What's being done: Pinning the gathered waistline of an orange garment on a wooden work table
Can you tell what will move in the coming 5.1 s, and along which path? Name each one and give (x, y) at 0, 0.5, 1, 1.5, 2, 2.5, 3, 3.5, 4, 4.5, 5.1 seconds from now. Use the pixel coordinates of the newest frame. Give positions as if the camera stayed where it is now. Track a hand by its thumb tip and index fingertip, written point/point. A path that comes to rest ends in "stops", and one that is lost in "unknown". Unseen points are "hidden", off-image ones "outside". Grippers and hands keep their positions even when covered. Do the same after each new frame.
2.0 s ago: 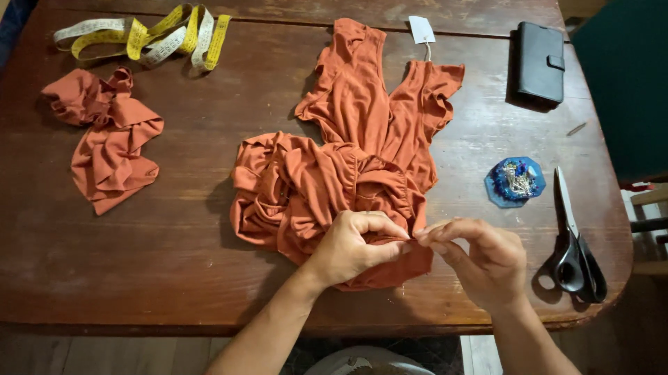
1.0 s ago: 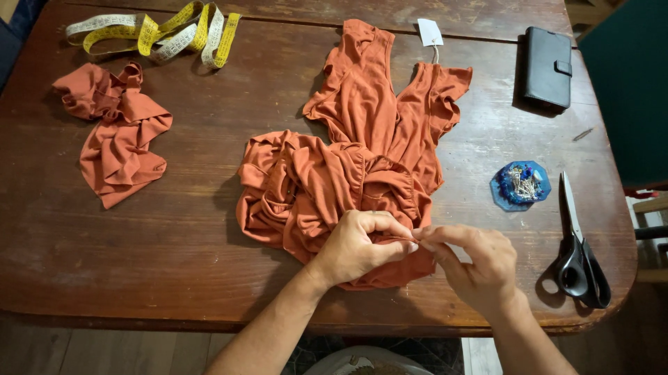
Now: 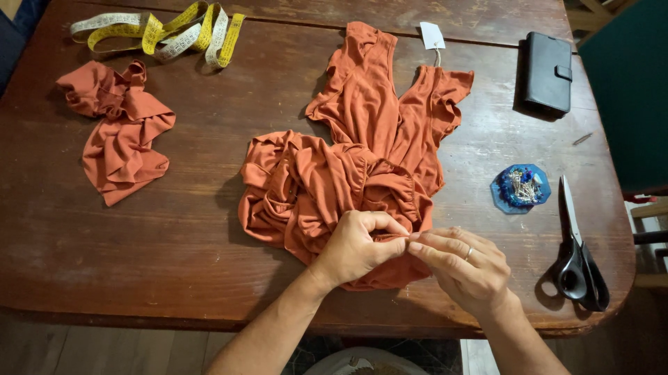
orange garment with tag: (359, 167) (360, 167) (360, 166) (361, 166) (360, 165) (360, 166) (363, 168) (364, 173) (369, 177) stops
left hand: (407, 242)/(411, 238) (413, 246)/(412, 234) (418, 255)/(417, 238) (417, 259)/(414, 240) (413, 256)/(408, 241) (414, 256)/(406, 243) (401, 284)/(408, 264) (295, 229)/(307, 222) (269, 226)/(278, 215) (287, 203)/(295, 186) (328, 207)/(337, 186)
right hand: (424, 253)/(412, 246) (421, 227)/(418, 228) (415, 221)/(413, 218) (408, 231)/(407, 215) (408, 230)/(409, 215) (412, 232)/(408, 225) (414, 292)/(413, 258) (416, 312)/(428, 302) (539, 269)/(539, 258) (523, 269)/(524, 263) (586, 273)/(579, 262)

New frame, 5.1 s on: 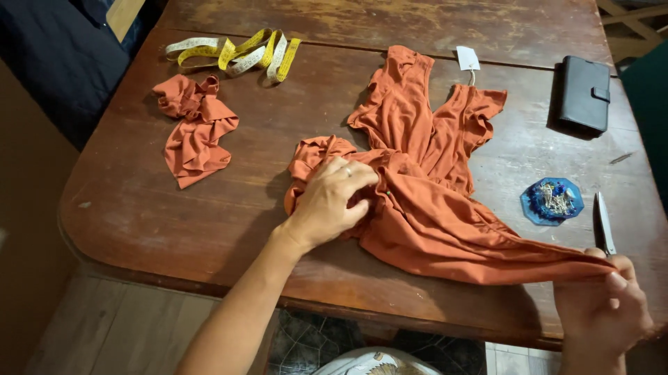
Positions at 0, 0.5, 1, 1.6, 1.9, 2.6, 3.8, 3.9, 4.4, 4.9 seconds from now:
orange garment with tag: (405, 175) (405, 174) (412, 173) (407, 182) (409, 182) (404, 181) (413, 179) (414, 178) (412, 182) (424, 177)
left hand: (366, 200)/(375, 181) (395, 225)/(400, 215) (337, 177)/(352, 172) (298, 222)/(314, 217) (297, 239)/(306, 237) (313, 250)/(316, 248) (296, 237)/(296, 232) (295, 236)/(295, 231) (295, 229)/(295, 224) (287, 231)/(286, 223)
right hand: (617, 281)/(610, 269) (559, 273)/(566, 267) (621, 289)/(627, 274) (531, 287)/(533, 276) (520, 301)/(541, 262) (383, 222)/(387, 202) (405, 258)/(403, 234) (436, 269)/(435, 249) (528, 294)/(529, 283) (653, 316)/(651, 299)

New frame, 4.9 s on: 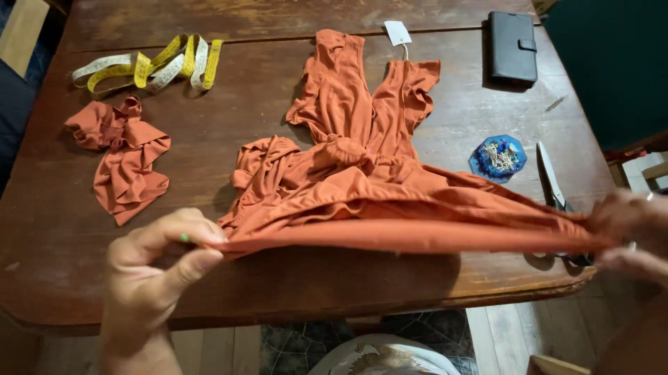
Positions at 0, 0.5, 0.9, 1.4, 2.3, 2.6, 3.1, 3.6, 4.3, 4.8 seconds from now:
left hand: (218, 252)/(216, 244) (260, 286)/(264, 279) (291, 313)/(297, 310) (368, 236)/(373, 230) (394, 221)/(401, 215) (396, 219)/(403, 203) (395, 213)/(401, 204) (390, 204)/(389, 197) (372, 186)/(371, 183) (372, 192)/(372, 188)
right hand: (592, 253)/(589, 237) (513, 275)/(507, 265) (524, 244)/(518, 236) (416, 198)/(401, 200) (405, 206)/(406, 188) (400, 207)/(405, 185) (426, 205)/(424, 185) (412, 310)/(415, 277) (429, 296)/(434, 291) (441, 320)/(448, 316)

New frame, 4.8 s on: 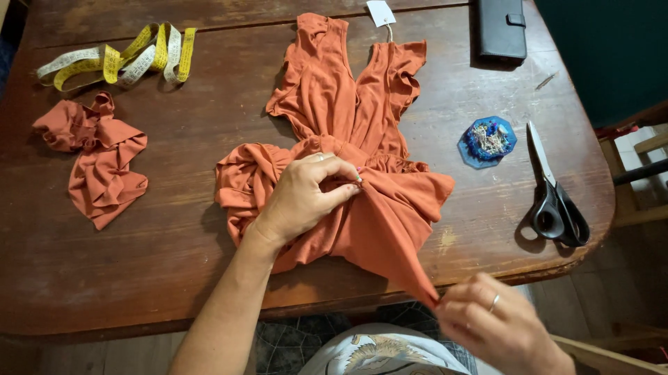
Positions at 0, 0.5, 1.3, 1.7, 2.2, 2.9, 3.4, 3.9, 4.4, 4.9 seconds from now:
orange garment with tag: (340, 154) (340, 154) (338, 153) (337, 156) (333, 164) (331, 175) (332, 172) (335, 172) (335, 168) (335, 167)
left hand: (358, 187)/(358, 183) (354, 191)/(354, 186) (349, 184)/(349, 180) (346, 193)/(347, 178) (261, 260)/(269, 252) (272, 299)/(261, 281) (256, 272)/(235, 288) (330, 231)/(329, 233) (196, 202)/(200, 211) (290, 213)/(290, 201)
right hand: (434, 317)/(441, 312) (404, 321)/(414, 325) (427, 300)/(444, 302) (427, 297)/(437, 294) (400, 308)/(413, 310) (358, 319)/(365, 318) (396, 322)/(404, 319) (414, 313)/(414, 314) (473, 298)/(468, 287) (463, 290)/(462, 289)

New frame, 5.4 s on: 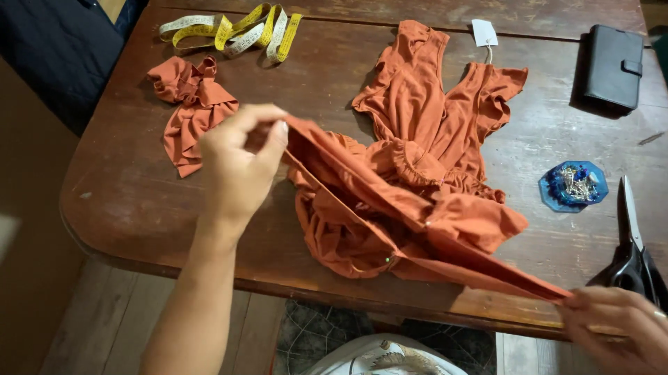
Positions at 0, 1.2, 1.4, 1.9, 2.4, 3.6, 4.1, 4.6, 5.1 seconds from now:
orange garment with tag: (415, 171) (412, 174) (410, 174) (410, 177) (409, 179) (407, 179) (402, 165) (408, 166) (408, 163)
left hand: (279, 125)/(284, 119) (271, 158)/(287, 164) (268, 156)/(285, 160) (266, 163)/(286, 158) (277, 141)/(284, 143) (312, 127)/(319, 128) (387, 172)/(403, 171) (401, 226)/(429, 219) (407, 227)/(427, 218)
right hand: (562, 319)/(570, 312) (551, 318)/(549, 314) (520, 336)/(521, 335) (533, 343)/(517, 327) (529, 343)/(518, 332) (457, 344)/(455, 340) (505, 281)/(539, 297) (414, 249)/(438, 258) (419, 232)/(449, 249)

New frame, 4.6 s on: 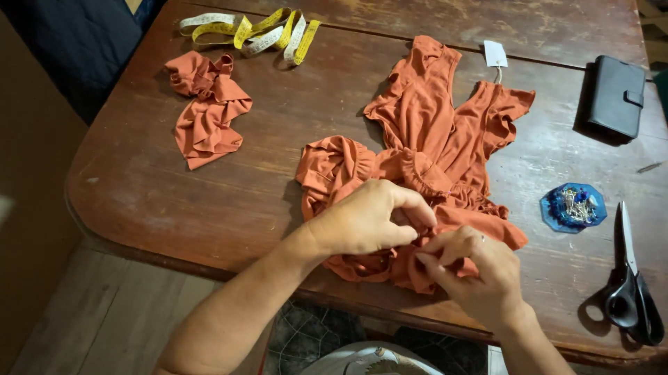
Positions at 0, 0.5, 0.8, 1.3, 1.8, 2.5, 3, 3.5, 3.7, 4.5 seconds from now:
left hand: (409, 234)/(437, 228) (414, 235)/(435, 227) (412, 231)/(435, 227) (413, 229)/(438, 223) (406, 229)/(409, 219) (394, 235)/(391, 232) (410, 225)/(401, 232) (356, 227)/(350, 224) (352, 249)/(353, 233) (411, 262)/(418, 245)
right hand: (421, 256)/(444, 266) (427, 240)/(456, 259) (428, 238)/(458, 252) (427, 239)/(451, 225) (434, 237)/(450, 223) (464, 238)/(476, 225) (509, 222)/(527, 208) (428, 253)/(443, 240) (419, 256)/(438, 251) (427, 249)/(451, 266)

